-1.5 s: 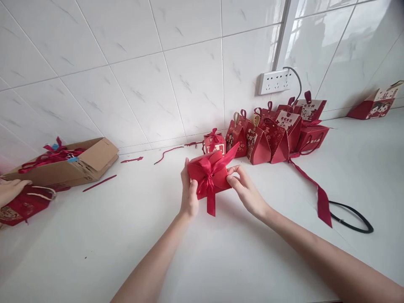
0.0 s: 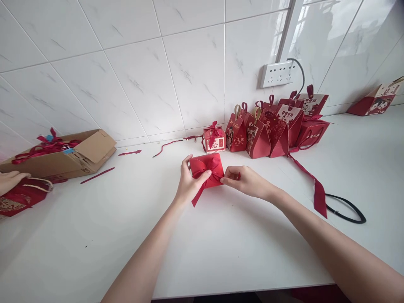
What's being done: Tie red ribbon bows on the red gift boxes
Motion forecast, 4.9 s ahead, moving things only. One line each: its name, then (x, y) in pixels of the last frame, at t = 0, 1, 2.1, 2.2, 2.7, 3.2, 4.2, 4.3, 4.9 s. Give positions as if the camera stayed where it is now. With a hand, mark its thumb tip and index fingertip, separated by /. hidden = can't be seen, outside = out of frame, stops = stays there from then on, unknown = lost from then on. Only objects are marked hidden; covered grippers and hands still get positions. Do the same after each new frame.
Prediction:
red gift box with gold lettering and ribbon bow: (208, 171) (213, 177) (210, 173) (210, 172) stops
left hand: (208, 170)/(192, 155) (215, 179)/(202, 158) (204, 167)/(195, 156) (201, 167)/(194, 155) (195, 174)/(196, 173) (194, 170)/(197, 168) (192, 169)/(194, 168) (192, 169)/(195, 165) (201, 171)/(201, 169)
right hand: (221, 178)/(228, 185) (223, 169)/(232, 173) (222, 165)/(229, 173) stops

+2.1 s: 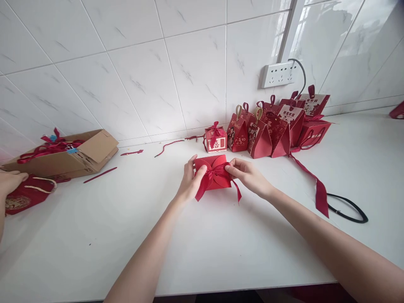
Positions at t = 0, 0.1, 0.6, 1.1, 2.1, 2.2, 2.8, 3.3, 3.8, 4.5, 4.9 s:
left hand: (206, 166)/(197, 156) (203, 166)/(196, 155) (198, 173)/(198, 172) (197, 169)/(199, 167) (195, 168)/(196, 167) (194, 168)/(197, 165) (203, 170)/(203, 168) (200, 168)/(199, 164) (204, 167)/(199, 167) stops

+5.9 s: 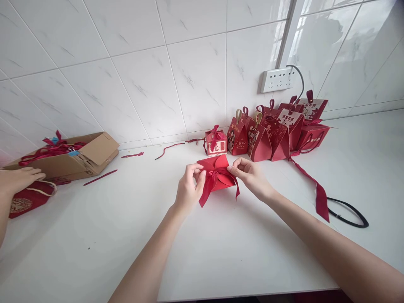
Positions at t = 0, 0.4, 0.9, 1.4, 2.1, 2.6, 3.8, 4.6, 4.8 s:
red gift box with gold lettering and ribbon bow: (216, 173) (216, 172) (217, 172) (216, 172) (217, 175) (217, 175) (216, 177) (215, 181) (214, 182)
left hand: (203, 172)/(201, 169) (204, 170)/(203, 170) (202, 169)/(199, 170) (202, 169)/(198, 170) (219, 193)/(206, 157) (221, 191)/(202, 157) (208, 180)/(201, 158) (213, 186)/(214, 167) (213, 186)/(212, 166)
right hand: (227, 166)/(235, 171) (228, 165)/(235, 171) (230, 163)/(236, 171) (229, 164)/(235, 171) (225, 176)/(226, 155) (222, 192)/(221, 157) (233, 157)/(235, 173) (224, 191)/(236, 197) (223, 195)/(234, 201)

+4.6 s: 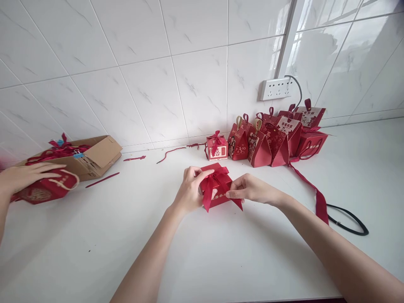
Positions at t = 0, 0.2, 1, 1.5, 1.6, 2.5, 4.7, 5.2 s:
red gift box with gold lettering and ribbon bow: (216, 185) (215, 186) (215, 185) (215, 185) (215, 185) (217, 187) (215, 187) (210, 178)
left hand: (214, 190)/(215, 171) (214, 190)/(214, 171) (217, 190)/(218, 176) (216, 190)/(218, 177) (216, 190)/(218, 177) (219, 194)/(222, 180) unknown
right hand: (225, 194)/(237, 201) (224, 199)/(235, 205) (221, 204)/(229, 212) (219, 203)/(227, 212) (218, 203)/(227, 212) (225, 171)/(233, 185) (230, 165)/(229, 177) (234, 162)/(220, 169)

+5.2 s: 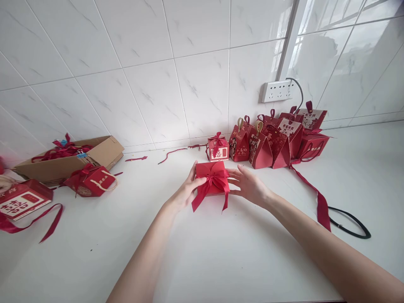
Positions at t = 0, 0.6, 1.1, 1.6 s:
left hand: (207, 178)/(204, 161) (210, 177)/(200, 160) (208, 175)/(203, 164) (201, 168)/(208, 170)
right hand: (235, 163)/(221, 171) (226, 174)/(227, 182) (227, 174)/(227, 183) (235, 166)/(225, 171)

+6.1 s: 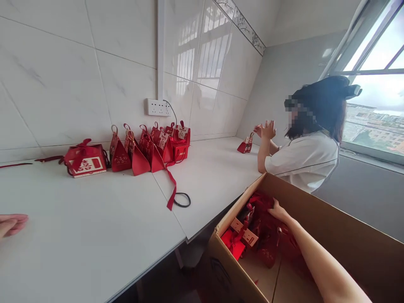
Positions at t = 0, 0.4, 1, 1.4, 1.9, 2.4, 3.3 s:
red hexagonal gift box with rope handle and bow: hidden hidden hidden hidden hidden outside (15, 205)

